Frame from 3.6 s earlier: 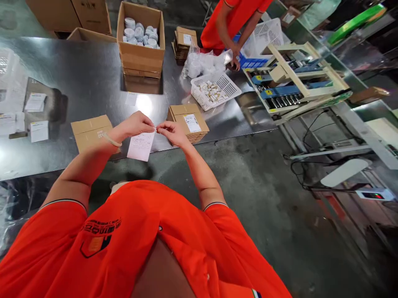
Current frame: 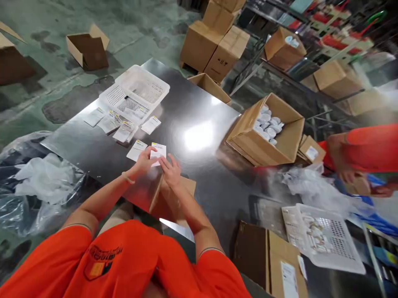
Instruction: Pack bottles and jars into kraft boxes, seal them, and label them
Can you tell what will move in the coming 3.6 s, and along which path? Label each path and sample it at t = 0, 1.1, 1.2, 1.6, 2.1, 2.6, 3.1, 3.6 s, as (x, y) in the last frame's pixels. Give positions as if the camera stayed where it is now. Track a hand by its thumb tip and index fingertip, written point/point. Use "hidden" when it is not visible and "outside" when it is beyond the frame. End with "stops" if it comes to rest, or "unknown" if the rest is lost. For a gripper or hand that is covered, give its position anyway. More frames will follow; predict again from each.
white label with yellow mark: (158, 154) (140, 149) (140, 149) (116, 151) (110, 153) stops
left hand: (158, 155)/(156, 152) (136, 157)/(134, 149) (136, 157)/(135, 149) (110, 153)/(109, 149) (120, 154)/(121, 148) (136, 158)/(133, 146) (134, 155)/(134, 148) (135, 151)/(134, 146)
right hand: (164, 166)/(158, 158) (149, 179)/(150, 171) (148, 179)/(149, 172) (143, 184)/(142, 181) (139, 184)/(138, 181) stops

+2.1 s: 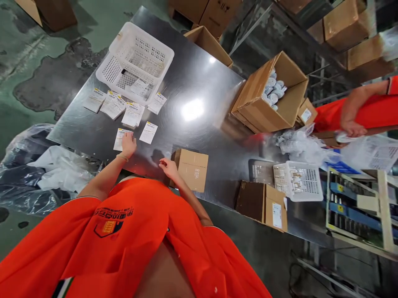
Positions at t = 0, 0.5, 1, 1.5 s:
left hand: (133, 140)/(132, 133) (149, 141)/(143, 129) (146, 139)/(145, 132) (148, 135)/(146, 130)

